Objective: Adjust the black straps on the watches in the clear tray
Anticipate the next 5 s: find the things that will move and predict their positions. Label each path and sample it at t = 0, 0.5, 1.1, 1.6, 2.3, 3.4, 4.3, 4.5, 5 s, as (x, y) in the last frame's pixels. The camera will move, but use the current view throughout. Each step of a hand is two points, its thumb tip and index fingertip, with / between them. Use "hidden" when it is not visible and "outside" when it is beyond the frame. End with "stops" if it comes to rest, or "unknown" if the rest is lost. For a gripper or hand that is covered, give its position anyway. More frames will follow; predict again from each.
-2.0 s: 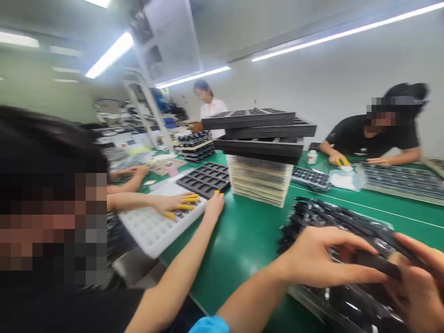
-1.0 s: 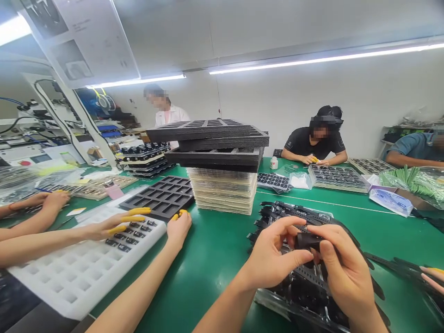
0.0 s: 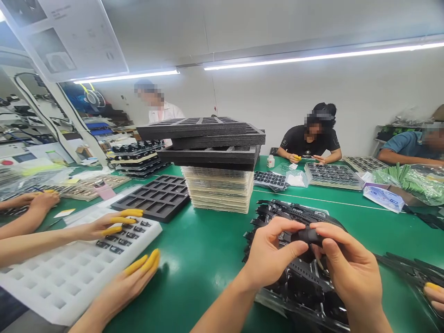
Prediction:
black watch with perforated strap: (310, 237) (306, 235) (314, 239) (312, 240) (304, 239) (312, 245) (320, 239) (310, 235) (311, 250)
left hand: (310, 247)/(307, 230) (302, 243)/(307, 226) (313, 251)/(311, 232) (312, 251)/(309, 234) (310, 248)/(310, 232) (310, 252)/(314, 238) (294, 239)/(301, 235) (279, 225)/(285, 219) (321, 265)/(304, 246)
right hand: (320, 241)/(316, 235) (311, 239)/(307, 228) (320, 242)/(322, 235) (322, 241)/(319, 234) (315, 244)/(308, 237) (323, 237)/(310, 233) (318, 244)/(316, 232) (318, 230)/(314, 228) (312, 229)/(308, 229)

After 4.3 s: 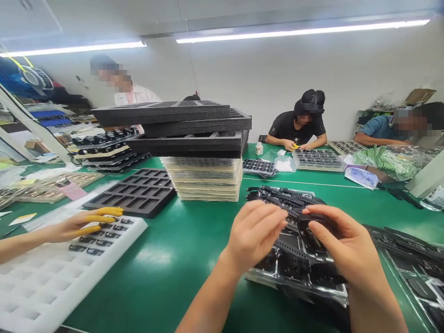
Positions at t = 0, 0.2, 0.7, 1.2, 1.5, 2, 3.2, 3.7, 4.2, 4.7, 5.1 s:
black watch with perforated strap: (307, 220) (297, 217) (298, 231) (295, 212) (282, 238) hidden hidden hidden hidden hidden hidden
black watch with perforated strap: hidden hidden hidden hidden hidden hidden (273, 231) (277, 227) (289, 229) (305, 229) (295, 232)
left hand: (282, 222)/(289, 218) (268, 210)/(273, 204) (308, 243)/(292, 228) (280, 227)/(268, 192) (224, 197)/(222, 188) (222, 203)/(223, 197) (267, 211)/(273, 216) (258, 198)/(266, 209) (289, 237)/(285, 220) (295, 241)/(295, 228) (274, 217)/(280, 207)
right hand: (305, 224)/(303, 214) (304, 212)/(301, 210) (299, 212)/(296, 212) (292, 204)/(290, 201) (285, 233)/(280, 233) (264, 237)/(271, 240) (276, 219)/(266, 227) (329, 236)/(312, 222) (288, 217)/(295, 244) (302, 217)/(309, 246) (306, 227)/(297, 237)

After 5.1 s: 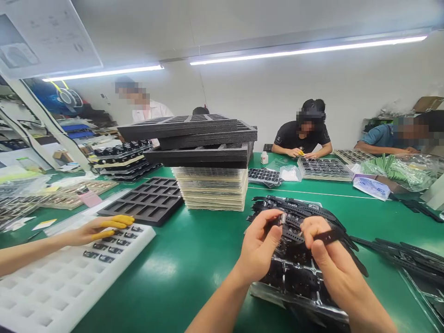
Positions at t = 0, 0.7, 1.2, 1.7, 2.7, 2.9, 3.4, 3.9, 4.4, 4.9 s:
black watch with perforated strap: (302, 243) (291, 238) (290, 240) (304, 252) (316, 265) (318, 263) (317, 262) (300, 231) (300, 233) (288, 231)
left hand: (280, 227)/(287, 217) (292, 240)/(301, 225) (299, 245)/(304, 233) (307, 245)/(304, 263) (319, 258)/(328, 281) (324, 259)/(334, 282) (319, 250)/(328, 274) (296, 244)/(306, 220) (295, 248)/(306, 237) (284, 230)/(284, 227)
right hand: (313, 239)/(305, 249) (299, 226)/(285, 230) (302, 229)/(289, 218) (305, 232)/(304, 237) (332, 211)/(329, 214) (333, 210)/(332, 213) (333, 213)/(332, 211) (307, 223)/(298, 224) (306, 227)/(303, 239) (291, 242)/(287, 219)

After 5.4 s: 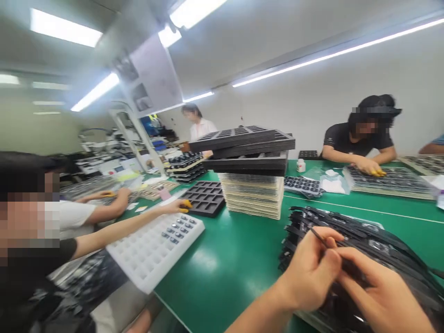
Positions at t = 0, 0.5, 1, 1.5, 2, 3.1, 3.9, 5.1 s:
black watch with perforated strap: (336, 256) (345, 257) (350, 266) (359, 264) (346, 254) (349, 252) (355, 256) (369, 245)
left hand: (337, 257)/(342, 242) (368, 288)/(354, 258) (368, 285)/(356, 261) (359, 284)/(353, 262) (351, 266)/(344, 240) (353, 258)/(348, 242) (349, 258)/(354, 252) unknown

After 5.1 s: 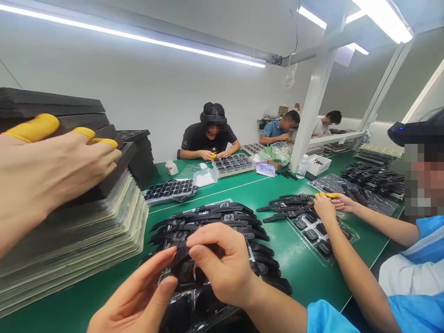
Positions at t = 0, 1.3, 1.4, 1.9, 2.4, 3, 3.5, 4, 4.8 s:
black watch with perforated strap: (183, 258) (173, 279) (170, 278) (178, 272) (189, 271) (188, 273) (193, 262) (167, 282) hidden
right hand: (187, 253)/(182, 251) (185, 268)/(165, 275) (182, 266)/(163, 272) (173, 265)/(156, 253) (168, 275)/(165, 263) (174, 277)/(175, 270) (181, 258)/(175, 253) (158, 309)/(149, 309) (178, 269)/(183, 255)

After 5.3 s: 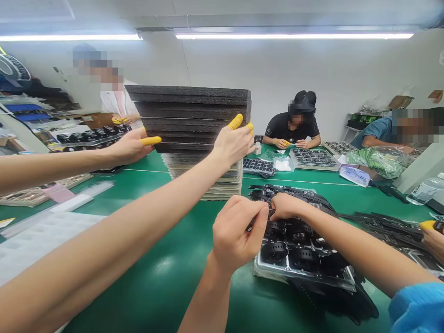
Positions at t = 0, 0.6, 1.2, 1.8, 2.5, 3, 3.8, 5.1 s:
black watch with perforated strap: (275, 211) (296, 214) (305, 219) (302, 221) (307, 220) (304, 220) (298, 217) (331, 239)
left hand: (266, 210)/(277, 208) (274, 195)/(284, 194) (271, 189)/(275, 197) (306, 232)/(307, 212) (292, 206)/(296, 202) (303, 218)/(302, 209) (308, 220)/(304, 210) (335, 235)/(336, 247)
right hand: (269, 217)/(272, 212) (298, 203)/(292, 217) (354, 229)/(328, 218) (308, 212)/(304, 216) (335, 207)/(302, 203) (312, 214)/(305, 213) (304, 210)/(299, 199) (341, 191)/(331, 195)

